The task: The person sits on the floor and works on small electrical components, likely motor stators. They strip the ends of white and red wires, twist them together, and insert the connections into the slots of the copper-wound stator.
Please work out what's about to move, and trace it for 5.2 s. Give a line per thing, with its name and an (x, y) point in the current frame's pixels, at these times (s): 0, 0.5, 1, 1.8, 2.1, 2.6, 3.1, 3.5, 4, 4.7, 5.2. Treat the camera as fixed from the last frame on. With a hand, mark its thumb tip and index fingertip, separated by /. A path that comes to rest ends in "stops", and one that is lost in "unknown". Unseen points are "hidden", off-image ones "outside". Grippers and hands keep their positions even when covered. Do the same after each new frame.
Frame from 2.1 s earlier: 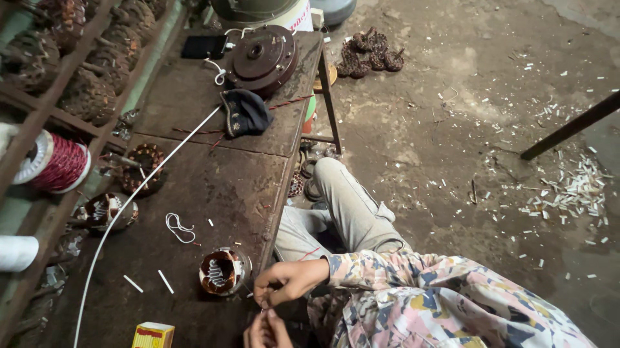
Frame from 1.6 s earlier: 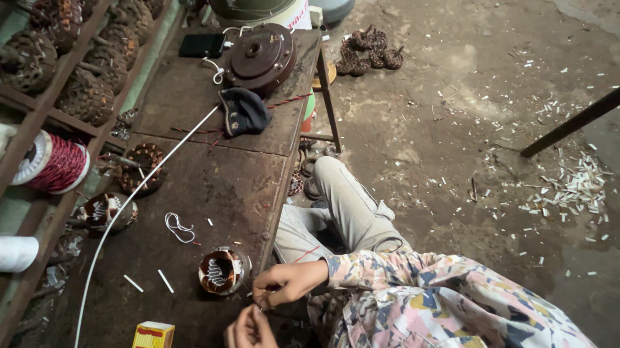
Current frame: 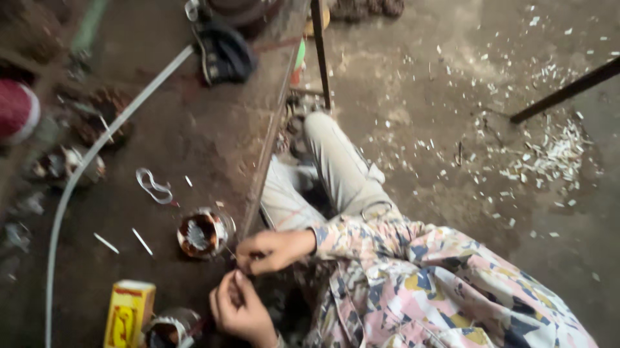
red and black stator lead wires: (237, 265) (264, 266) (267, 262) (268, 262) (267, 262) (263, 263) stops
left hand: (240, 273)/(236, 274) (256, 274)/(249, 274) (267, 271)/(258, 273) (275, 273)/(265, 273) (268, 278)/(259, 278) (265, 274)/(255, 276) (272, 276)/(262, 277) (269, 277)/(259, 276) (271, 274)/(259, 275) (269, 280)/(259, 281) (265, 274)/(255, 274)
right hand: (252, 273)/(247, 270) (271, 270)/(269, 268) (276, 266)/(273, 264) (277, 267)/(274, 264) (277, 267)/(275, 264) (273, 268)/(271, 265) (276, 268)/(271, 267) (275, 269)/(272, 266) (274, 267)/(271, 264) stops

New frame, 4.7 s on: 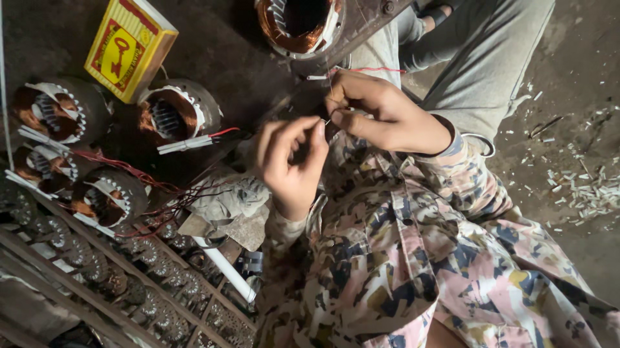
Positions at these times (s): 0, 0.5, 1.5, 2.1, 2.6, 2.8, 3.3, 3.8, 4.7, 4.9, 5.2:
metal scissors: hidden hidden (415, 131) (429, 132) (474, 156) (459, 160) (379, 115) (406, 139) (393, 140) stops
red and black stator lead wires: (332, 104) (333, 102) (322, 65) (337, 66) (349, 71) (351, 74) (353, 76) (353, 74) (360, 74) (365, 71) (358, 73)
short white insulating sleeve: hidden hidden (313, 75) (318, 69) (339, 61) (341, 70) (340, 75) (334, 68) (364, 75) (371, 77) (367, 93)
left hand: (322, 128)/(314, 122) (324, 119)/(317, 113) (277, 91)/(275, 88) (293, 99)/(287, 91) (326, 99)/(320, 91) (326, 105)/(319, 98) (322, 115)/(313, 108) (293, 120)/(289, 108) (339, 80)/(336, 67) (351, 87)/(349, 75) (349, 98)/(353, 82)
right hand: (340, 121)/(339, 116) (336, 118)/(337, 115) (408, 140)/(415, 116) (451, 166)/(447, 148) (479, 190)/(465, 155) (462, 192)/(439, 149) (397, 165)/(399, 119) (432, 155)/(436, 144) (368, 79)/(371, 52) (360, 82)/(359, 58) (371, 97)/(376, 89)

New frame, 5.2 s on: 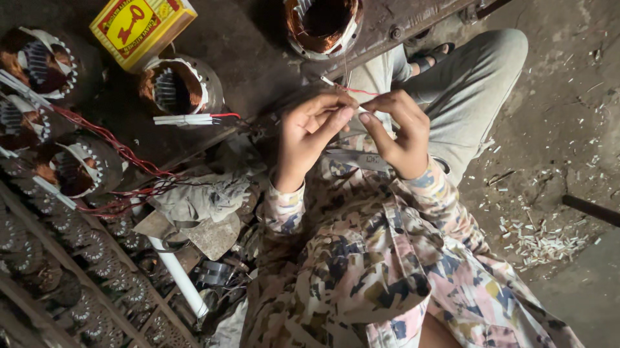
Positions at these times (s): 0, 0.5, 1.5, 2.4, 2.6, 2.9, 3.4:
short white insulating sleeve: (362, 111) (359, 124) (362, 109) (354, 102) (349, 100) (343, 75) (343, 75)
left hand: (346, 112)/(351, 99) (347, 109)/(352, 107) (343, 102)/(349, 95) (333, 91)/(340, 88) (330, 90)/(337, 86) (269, 39)/(256, 16) outside
right hand: (364, 116)/(370, 109) (363, 136)/(371, 128) (375, 123)/(377, 125) (365, 122)/(366, 116) (361, 119)/(361, 111) (361, 136)/(371, 110) (422, 134)/(422, 131)

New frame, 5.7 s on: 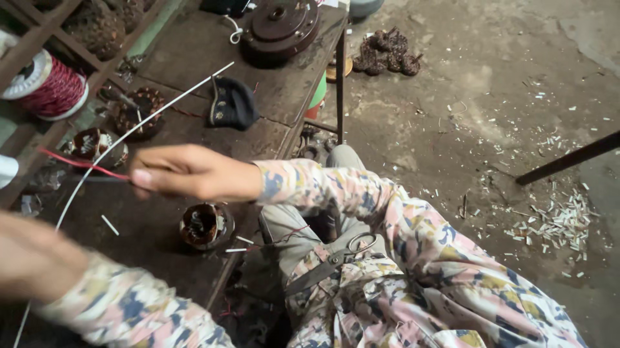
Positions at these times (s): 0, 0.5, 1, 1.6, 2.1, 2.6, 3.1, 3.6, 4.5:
short white insulating sleeve: hidden hidden hidden (307, 248) (313, 253) (316, 251) (327, 248) (321, 253) (318, 251)
loose red wire: (87, 166) (212, 67) (199, 69) stops
loose black wire: (92, 180) (148, 269) outside (344, 237) (346, 253) (349, 254) (359, 248) stops
right hand: (142, 180)/(149, 198) (210, 67)/(224, 73) (210, 140)/(217, 139) (357, 245)/(351, 238) (353, 264)/(350, 254) (350, 263)/(349, 252) (355, 258)/(356, 248) (363, 254)/(365, 245) (358, 251)/(364, 242)

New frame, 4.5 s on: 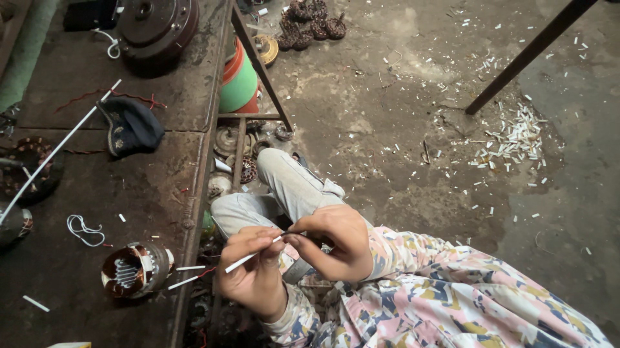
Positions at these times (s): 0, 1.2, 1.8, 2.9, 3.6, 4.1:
short white insulating sleeve: (252, 254) (248, 246) (246, 242) (257, 237) (269, 221) (274, 219)
loose black wire: (291, 233) (286, 232) (286, 234) (223, 242) (270, 233) (271, 230)
left hand: (281, 239)/(261, 241) (270, 234)/(252, 228) (273, 233)/(229, 221) (244, 240)/(224, 233) (254, 227)/(242, 223) (256, 225)/(247, 222)
right hand: (294, 239)/(295, 228) (299, 236)/(292, 215) (296, 233)/(288, 220) (290, 231)/(279, 220) (320, 145)/(286, 149) (297, 181)/(272, 187)

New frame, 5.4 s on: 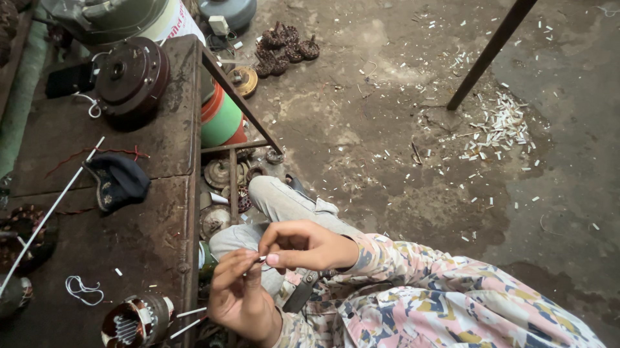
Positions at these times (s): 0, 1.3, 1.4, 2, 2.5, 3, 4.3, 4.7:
short white insulating sleeve: (263, 258) hidden hidden hidden (409, 300) (407, 295) hidden hidden
loose black wire: (258, 261) hidden hidden (353, 242) (347, 238) (350, 240) (308, 240) (310, 242)
left hand: (258, 264)/(247, 265) (304, 279)/(287, 266) (341, 289)/(324, 283) (399, 343)/outside (397, 336)/(403, 344) (405, 330)/(406, 339) (308, 243)/(294, 235) (308, 242)/(293, 236)
right hand: (273, 260)/(266, 259) (299, 267)/(293, 263) (329, 276)/(325, 273) outside/(422, 347) (429, 347)/outside outside/(414, 343) (321, 241)/(318, 242) (319, 238)/(318, 242)

